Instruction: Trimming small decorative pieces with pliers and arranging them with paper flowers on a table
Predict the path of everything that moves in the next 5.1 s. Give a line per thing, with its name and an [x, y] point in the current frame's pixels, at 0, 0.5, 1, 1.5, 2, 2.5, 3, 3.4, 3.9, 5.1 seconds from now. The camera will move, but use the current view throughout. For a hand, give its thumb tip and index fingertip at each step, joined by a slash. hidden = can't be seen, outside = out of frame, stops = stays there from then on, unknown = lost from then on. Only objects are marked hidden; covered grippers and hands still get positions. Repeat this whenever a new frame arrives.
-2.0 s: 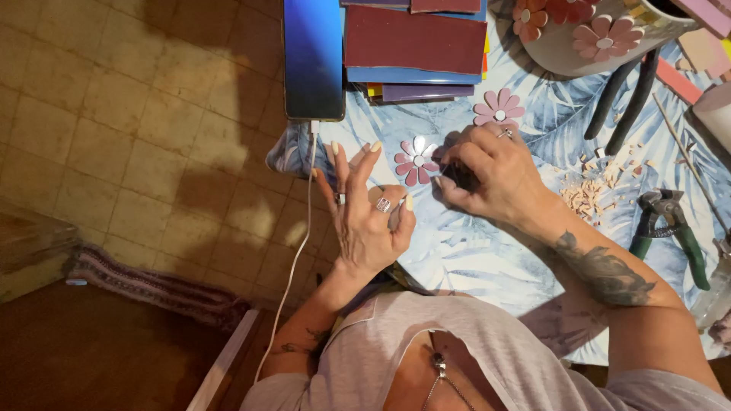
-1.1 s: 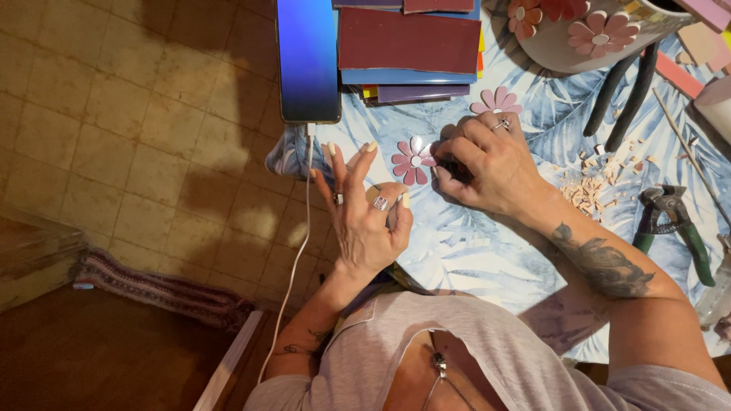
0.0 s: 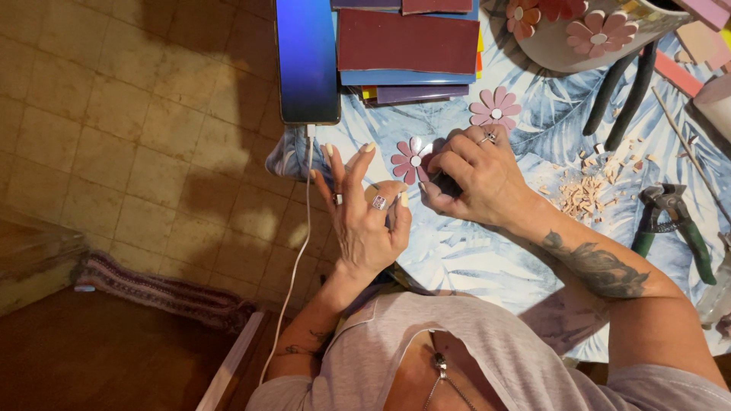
left hand: [400, 198]/[403, 190] [401, 197]/[398, 185] [401, 196]/[394, 174] [403, 193]/[396, 167] [404, 191]/[397, 164] [408, 193]/[394, 158] [426, 181]/[403, 148] [424, 179]/[402, 149] [407, 191]/[408, 188] [409, 191]/[409, 188]
right hand: [426, 177]/[435, 169] [426, 172]/[436, 168] [445, 152]/[450, 143] [439, 151]/[439, 143] [444, 154]/[444, 144] [446, 167]/[446, 153] [443, 165]/[445, 152] [441, 163]/[447, 150] [439, 178]/[445, 164] [437, 162]/[447, 158]

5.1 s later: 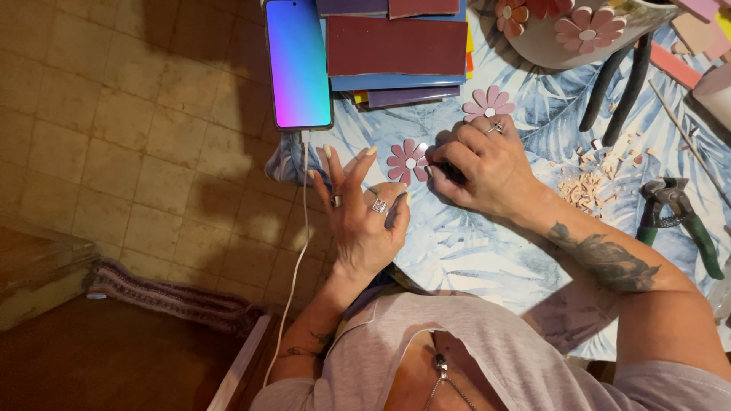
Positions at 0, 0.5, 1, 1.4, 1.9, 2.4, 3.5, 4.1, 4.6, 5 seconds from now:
pink rectangular tile: hidden hidden hidden hidden hidden hidden hidden outside [618, 68] [563, 168]
left hand: [402, 193]/[403, 190] [402, 194]/[402, 190] [401, 193]/[401, 190] [403, 194]/[403, 190] [396, 195]/[384, 171] [403, 194]/[387, 157] [555, 246]/[594, 253] [662, 275]/[683, 275] [591, 303]/[628, 306] [546, 312]/[567, 313]
right hand: [430, 164]/[439, 159] [426, 167]/[439, 162] [423, 170]/[436, 167] [425, 171]/[437, 164] [430, 161]/[418, 141] [428, 162]/[418, 139] [660, 202]/[681, 185] [720, 151]/outside unknown

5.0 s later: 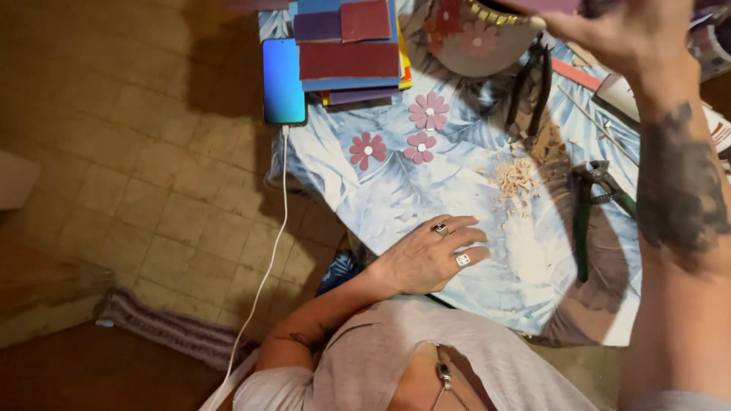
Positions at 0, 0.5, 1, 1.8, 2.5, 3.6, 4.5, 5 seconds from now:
pink rectangular tile: [462, 130] [439, 214] [449, 239] [400, 196] [363, 165] [477, 225] [489, 226] [493, 221]
left hand: [466, 253]/[484, 253] [409, 247]/[411, 252] [419, 252]/[412, 204] [371, 180]/[383, 173] [320, 173]/[327, 154] [452, 269]/[436, 205] [461, 266]/[458, 224] [468, 260]/[458, 225]

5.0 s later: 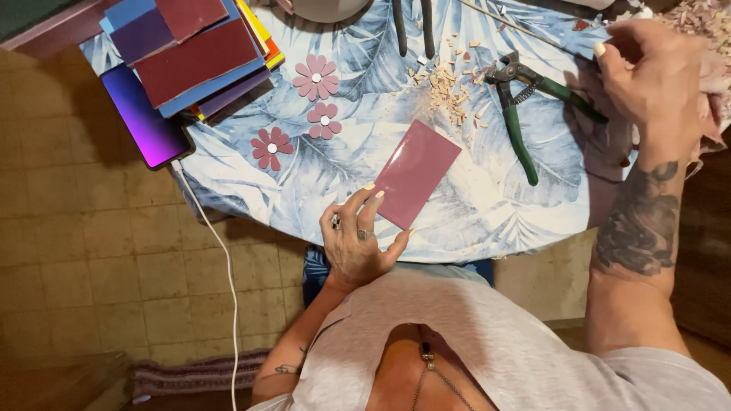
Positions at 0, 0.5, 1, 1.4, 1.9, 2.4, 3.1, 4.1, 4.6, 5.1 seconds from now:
clear-handled glass cutter: [623, 97] [623, 97] [623, 97] [623, 97] [609, 118] [468, 230] [442, 226] stops
left hand: [408, 222]/[379, 197] [407, 222]/[380, 197] [410, 223]/[381, 193] [409, 220]/[384, 193] [420, 223]/[383, 196] [406, 232]/[378, 183] [401, 235]/[381, 187] [402, 245]/[383, 188] stops
right hand: [607, 45]/[609, 29] [574, 39]/[573, 26] [632, 84]/[622, 63] [627, 88]/[668, 78] [610, 139]/[643, 121] [474, 240]/[466, 210] [456, 241]/[456, 213] [453, 246]/[463, 229] stops

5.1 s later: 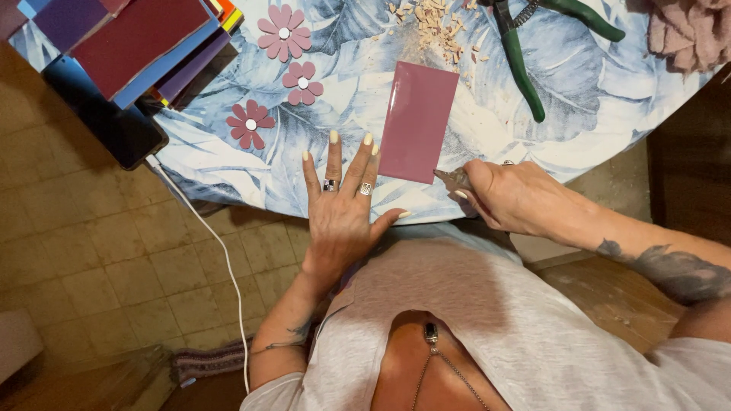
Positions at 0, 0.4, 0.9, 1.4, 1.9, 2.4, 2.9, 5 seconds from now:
clear-handled glass cutter: [456, 179] [453, 179] [445, 178] [431, 173] [411, 169] [396, 170] [457, 163] hidden
left hand: [412, 211]/[378, 150] [416, 224]/[380, 152] [411, 228]/[378, 151] [412, 225]/[376, 152] [410, 227]/[374, 154] [413, 229]/[377, 158] [414, 212]/[381, 154] [425, 189]/[382, 142]
right hand: [466, 196]/[473, 182] [465, 199]/[475, 182] [465, 206]/[470, 186] [450, 206]/[456, 180] [435, 196]/[432, 176] [419, 208]/[420, 173] [479, 178]/[473, 155] outside

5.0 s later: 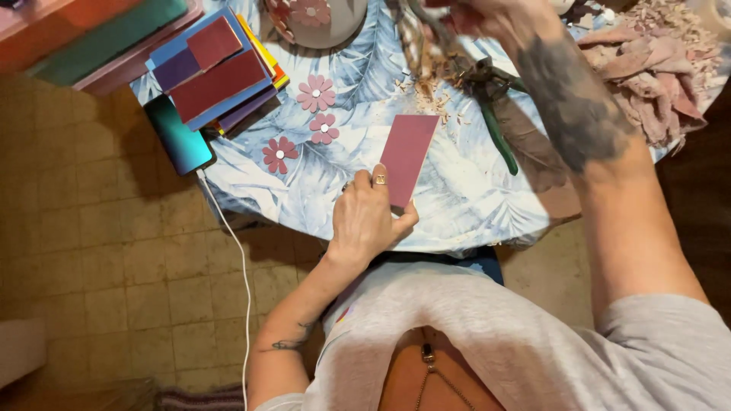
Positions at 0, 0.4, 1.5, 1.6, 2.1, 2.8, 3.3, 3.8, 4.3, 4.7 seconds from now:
pink rectangular tile: [407, 159] [407, 158] [375, 80] [382, 81] [396, 84] [406, 90] [408, 92] [409, 92] [415, 84] [414, 85]
black-handled pliers: [432, 23] [456, 135] [481, 131] [480, 134] [484, 145] [475, 147] [472, 150] [471, 150] [475, 146] [475, 145]
left hand: [410, 211]/[378, 170] [412, 208]/[377, 167] [350, 106]/[355, 94] [356, 107]/[363, 100] [363, 112]/[371, 95] [371, 120]/[379, 109] [373, 121]/[380, 106] [374, 120]/[382, 108] [388, 130]/[390, 167] [388, 130]/[400, 169]
right hand: outside [435, 159]/[438, 157] [506, 155]/[506, 156] [506, 156]/[506, 156] [507, 168]/[518, 172] [502, 168]/[507, 165] [500, 169]/[499, 167] [495, 174]/[513, 166] [504, 161]/[509, 144] [502, 167]/[506, 161]

